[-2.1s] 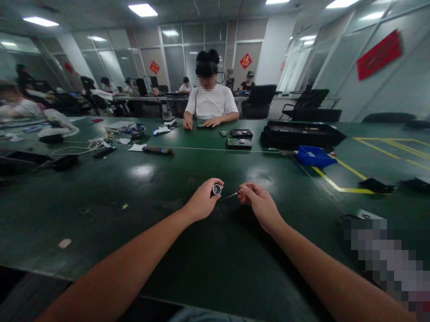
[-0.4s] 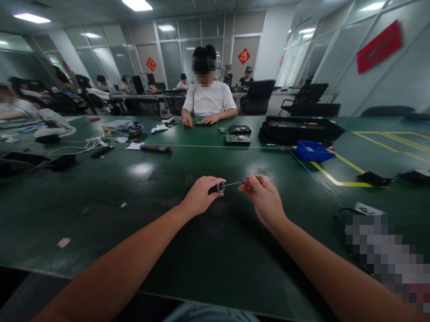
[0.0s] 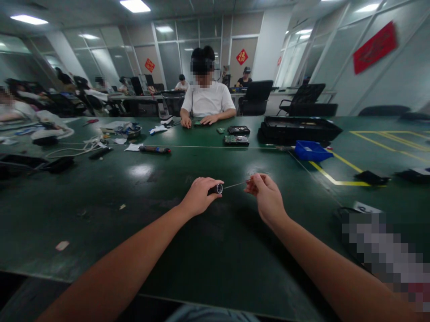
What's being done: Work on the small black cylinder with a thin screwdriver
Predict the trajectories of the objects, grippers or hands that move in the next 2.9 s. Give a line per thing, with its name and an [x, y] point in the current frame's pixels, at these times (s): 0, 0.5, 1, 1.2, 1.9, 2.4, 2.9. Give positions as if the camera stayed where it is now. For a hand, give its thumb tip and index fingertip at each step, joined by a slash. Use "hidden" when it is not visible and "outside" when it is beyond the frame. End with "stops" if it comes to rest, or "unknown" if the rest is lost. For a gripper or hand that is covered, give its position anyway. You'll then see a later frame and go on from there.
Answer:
right hand: [254, 173]/[251, 178] [244, 179]/[242, 180] [244, 180]/[241, 181] [244, 180]/[241, 181] [242, 180]/[239, 182] [249, 178]/[245, 179] [248, 178]/[246, 182]

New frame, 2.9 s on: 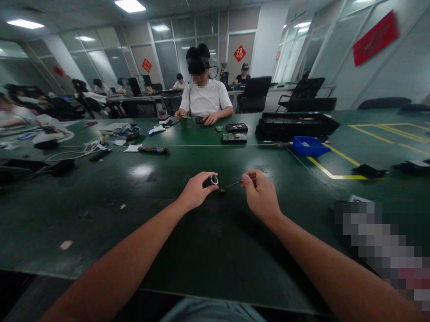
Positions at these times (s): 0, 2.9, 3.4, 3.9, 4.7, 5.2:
thin red-handled screwdriver: [239, 182] [238, 182] [238, 182] [238, 183] [237, 183] [232, 190]
small black cylinder with silver rim: hidden hidden hidden [50, 183] [208, 182] [211, 187]
right hand: [244, 175]/[242, 179] [243, 175]/[240, 179] [243, 175]/[241, 178] [242, 175]/[240, 179] [241, 176]/[239, 180] [234, 180]/[236, 187]

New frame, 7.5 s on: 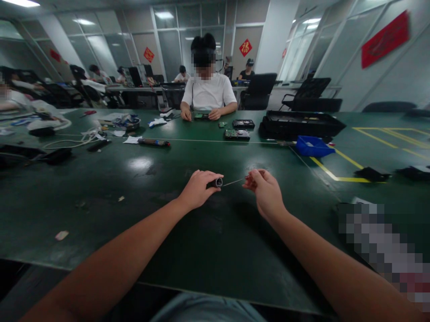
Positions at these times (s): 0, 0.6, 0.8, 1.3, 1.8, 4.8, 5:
small black cylinder with silver rim: [216, 182] [215, 185] [214, 184] [208, 178] hidden hidden hidden
small round dark end cap: hidden [221, 186] [221, 189] [226, 194] [225, 195] hidden hidden
left hand: [219, 188]/[224, 177] [219, 193]/[223, 180] [220, 191]/[221, 179] [219, 178]/[216, 175] [229, 198]/[229, 193] unknown
right hand: [251, 169]/[250, 173] [248, 171]/[247, 175] [248, 171]/[246, 176] [249, 171]/[246, 176] [248, 171]/[246, 176] [245, 174]/[242, 178] [245, 173]/[243, 178]

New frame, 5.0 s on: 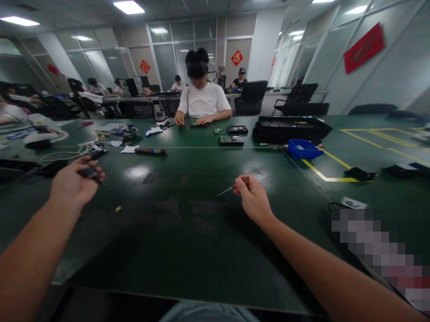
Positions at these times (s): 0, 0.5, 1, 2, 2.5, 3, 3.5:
small black cylinder with silver rim: [88, 172] [174, 170] [206, 192] [209, 190] stops
left hand: [91, 169]/[89, 159] [178, 165]/[180, 155] [206, 198]/[215, 187] [214, 195]/[217, 185] [212, 195]/[216, 185] [212, 195]/[216, 185] [213, 193]/[219, 182]
right hand: [237, 179]/[236, 183] [237, 179]/[236, 183] [235, 181]/[233, 183] [232, 180]/[241, 196] [230, 187]/[229, 186] [233, 185]/[228, 186] [241, 173]/[238, 179]

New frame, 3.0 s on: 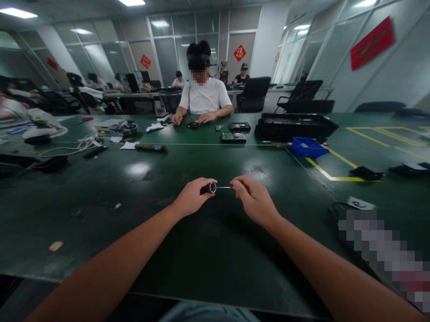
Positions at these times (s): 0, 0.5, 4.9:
right hand: [236, 184]/[231, 184] [245, 171]/[241, 177] [243, 175]/[240, 181]

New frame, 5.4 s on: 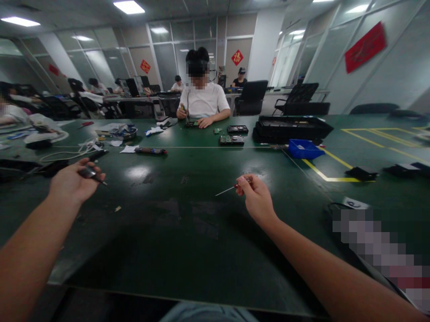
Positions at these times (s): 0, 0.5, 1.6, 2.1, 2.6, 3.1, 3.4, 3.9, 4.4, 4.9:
small black cylinder with silver rim: [87, 173] [186, 179] [210, 191] [210, 188] [210, 189] [210, 190] [211, 189] [211, 190] [210, 190] [209, 187]
left hand: [88, 167]/[89, 163] [189, 175]/[192, 164] [214, 195]/[218, 185] [214, 194]/[218, 182] [214, 195]/[218, 183] [213, 195]/[217, 184] [215, 195]/[220, 183] [216, 196]/[219, 184] [215, 195]/[219, 183] [214, 193]/[218, 181]
right hand: [240, 177]/[237, 183] [240, 177]/[237, 183] [237, 179]/[235, 180] [232, 181]/[241, 193] [230, 187]/[228, 188] [233, 186]/[233, 185] [243, 174]/[240, 180] [238, 177]/[236, 180] [233, 185]/[232, 182] [239, 176]/[236, 179]

